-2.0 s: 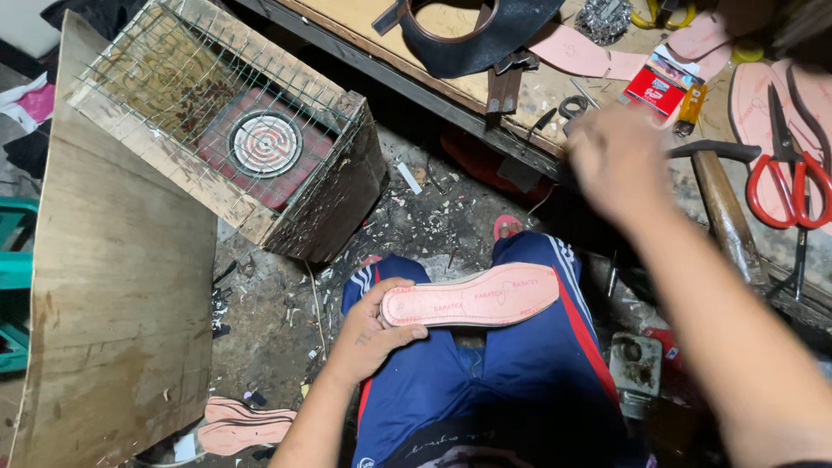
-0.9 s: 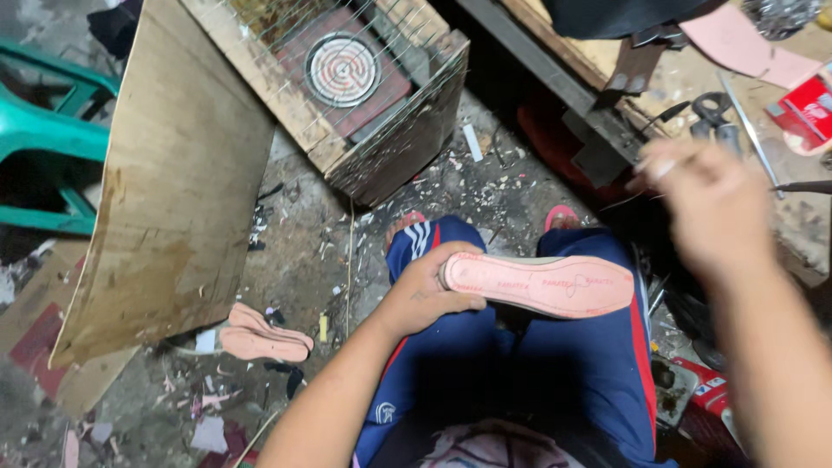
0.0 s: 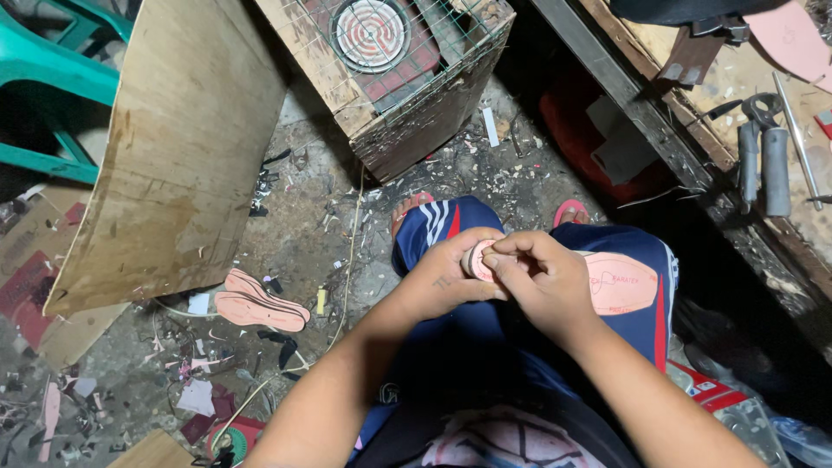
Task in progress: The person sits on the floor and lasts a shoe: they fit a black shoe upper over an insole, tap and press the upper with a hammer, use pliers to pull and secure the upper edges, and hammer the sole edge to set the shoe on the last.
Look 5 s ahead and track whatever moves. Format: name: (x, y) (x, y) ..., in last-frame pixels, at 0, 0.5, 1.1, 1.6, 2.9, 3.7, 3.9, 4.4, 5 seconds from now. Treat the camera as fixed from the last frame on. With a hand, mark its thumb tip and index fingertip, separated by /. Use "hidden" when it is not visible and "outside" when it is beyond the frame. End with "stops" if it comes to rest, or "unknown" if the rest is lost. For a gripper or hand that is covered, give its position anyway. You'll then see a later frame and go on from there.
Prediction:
wooden shoe last with pink insole: (582, 278) (576, 280) (580, 280) (596, 278) (572, 276) (561, 273) (557, 274) (623, 271) (648, 355)
wooden-handled hammer: (824, 199) (824, 199) (824, 199) (824, 199) (541, 286) (629, 274) (815, 258) outside outside
left hand: (501, 295)/(506, 243) (500, 289)/(506, 246) (496, 290)/(507, 246) (502, 292)/(511, 244) (500, 291)/(508, 242) (505, 290)/(509, 239) (492, 296)/(492, 246) (585, 310)/(587, 252) (581, 294)/(644, 330)
right hand: (497, 261)/(499, 250) (478, 272)/(479, 270) (479, 270)/(485, 265) (500, 272)/(500, 238) (547, 336)/(550, 303) (605, 324)/(620, 307) (770, 315)/(828, 286) outside (751, 333)/(795, 276)

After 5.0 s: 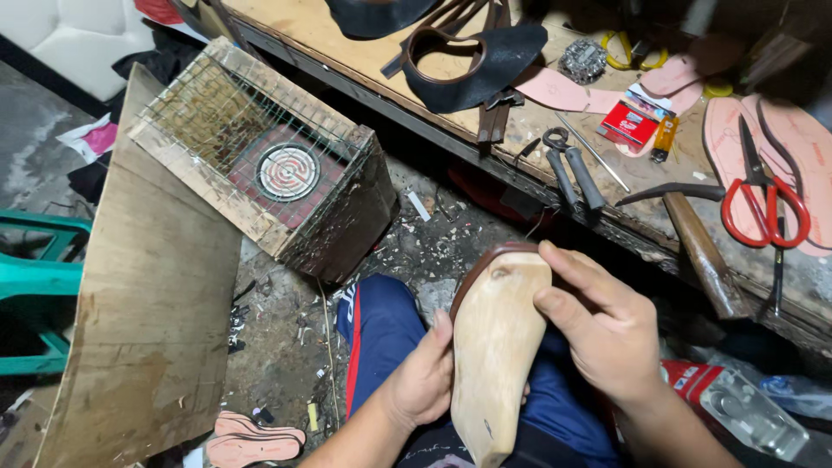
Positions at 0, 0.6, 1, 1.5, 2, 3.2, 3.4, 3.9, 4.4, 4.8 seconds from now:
wooden shoe last with pink insole: (497, 344) (498, 363) (498, 323) (476, 303) (473, 298) stops
grey-handled pincer pliers: (569, 170) (569, 170) (569, 170) (569, 170) (569, 170) (646, 141) (663, 159) (654, 160) stops
left hand: (438, 315)/(511, 328) (434, 336)/(516, 346) (476, 373)/(470, 320) (478, 341)/(471, 279) (506, 332)/(509, 304) (511, 330)/(510, 301) (510, 330)/(510, 300) (510, 332)/(509, 298) (511, 318)/(513, 304) (511, 316)/(509, 297)
right hand: (540, 300)/(546, 250) (534, 344)/(517, 294) (570, 340)/(558, 296) (539, 326)/(537, 301) (542, 322)/(535, 299) (637, 171)/(644, 165) (582, 167)/(588, 160) (580, 194)/(584, 191) (539, 303)/(534, 292) (529, 302)/(534, 291)

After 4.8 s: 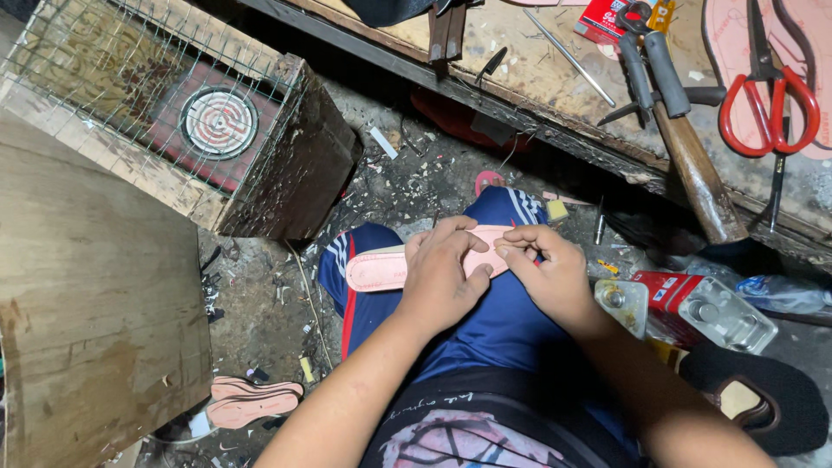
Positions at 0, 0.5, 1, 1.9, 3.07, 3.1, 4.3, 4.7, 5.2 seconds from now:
wooden shoe last with pink insole: (435, 261) (436, 260) (437, 258) (438, 258) (438, 256) (437, 256) (437, 257) (451, 290) (451, 309)
wooden-handled hammer: (690, 159) (690, 159) (683, 140) (566, 289) (561, 278) (560, 280) (617, 245) (717, 138) (716, 140)
left hand: (485, 273)/(481, 251) (491, 257)/(489, 248) (494, 255)/(489, 254) (492, 258)/(489, 256) (494, 287)/(481, 255) (494, 287)/(482, 253) (495, 290)/(480, 232) (463, 284)/(476, 222) (427, 266)/(471, 244)
right hand: (504, 251)/(509, 238) (509, 260)/(500, 248) (643, 201)/(674, 156) (565, 324)/(573, 291) (558, 313)/(570, 284) (559, 314)/(570, 285) (595, 281)/(619, 243) (701, 188)/(748, 159) (634, 201)/(660, 174)

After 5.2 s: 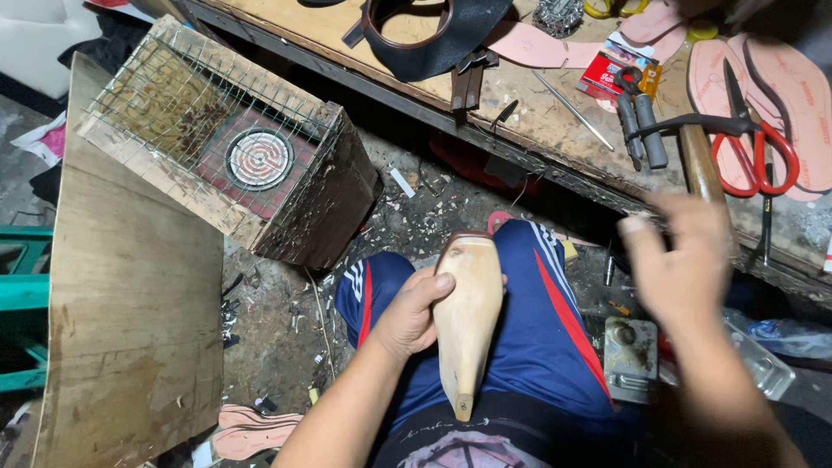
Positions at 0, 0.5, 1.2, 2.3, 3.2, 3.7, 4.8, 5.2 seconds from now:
wooden shoe last with pink insole: (467, 319) (486, 332) (474, 285) (227, 178) (234, 169) (212, 230) (447, 291) (443, 300)
left hand: (446, 277)/(485, 262) (461, 260)/(500, 276) (441, 331)/(449, 292) (233, 216)/(228, 203) (224, 188)/(229, 184) (225, 230)/(208, 216) (390, 310)/(397, 276) (362, 211)/(357, 198)
right hand: (631, 229)/(654, 206) (523, 273)/(507, 254) (551, 253)/(538, 243) unknown

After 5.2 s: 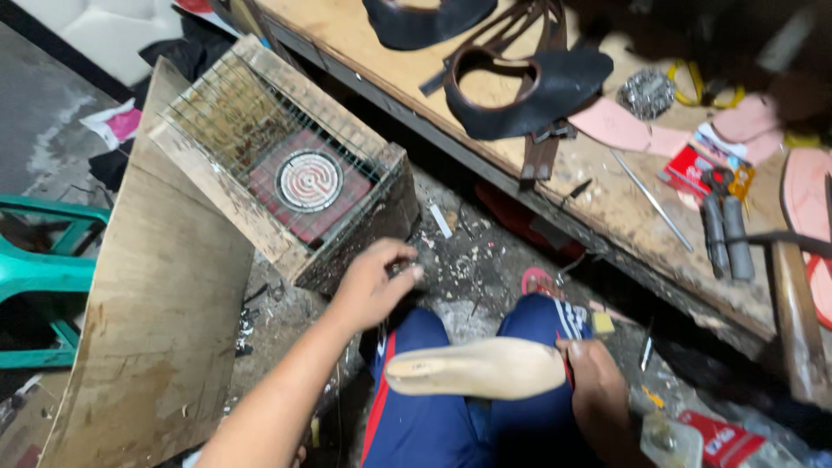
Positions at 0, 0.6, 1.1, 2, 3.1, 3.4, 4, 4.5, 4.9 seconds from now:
black shoe upper with brown trim: (429, 20) (438, 5) outside (173, 284) (294, 204) (289, 202) (285, 197) (302, 184) (299, 187)
left hand: (416, 271)/(412, 255) outside outside (135, 335)/(163, 322) (256, 225)/(261, 225) (258, 226)/(259, 228) (261, 222)/(256, 226) (261, 204)/(263, 202) (261, 208)/(261, 204)
right hand: (580, 350)/(563, 348) (579, 315)/(567, 316) (576, 321)/(567, 326) (573, 333)/(569, 339) (576, 326)/(570, 341) (576, 326)/(571, 341) (577, 329)/(571, 344) (579, 325)/(574, 340) (583, 333)/(576, 348)

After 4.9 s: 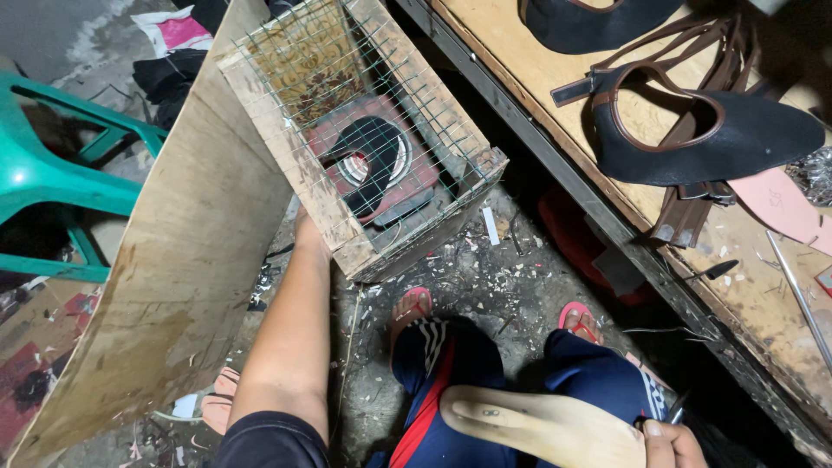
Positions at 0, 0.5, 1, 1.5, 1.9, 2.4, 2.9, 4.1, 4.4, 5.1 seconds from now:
wooden shoe last with pink insole: (543, 428) (548, 447) outside outside outside outside outside outside outside hidden
black shoe upper with brown trim: (369, 164) (247, 262) outside outside (559, 451) (567, 459) outside outside outside outside
left hand: (328, 181)/(327, 175) (233, 327)/(234, 305) outside/(453, 414) outside/(451, 407) (455, 424)/(439, 393) (460, 442)/(450, 405) (511, 449)/(508, 432) (497, 445)/(482, 409) (500, 461)/(494, 416) outside
right hand: (654, 416)/(640, 429) (650, 427)/(643, 427) outside outside (665, 462)/(664, 464) outside outside outside outside outside

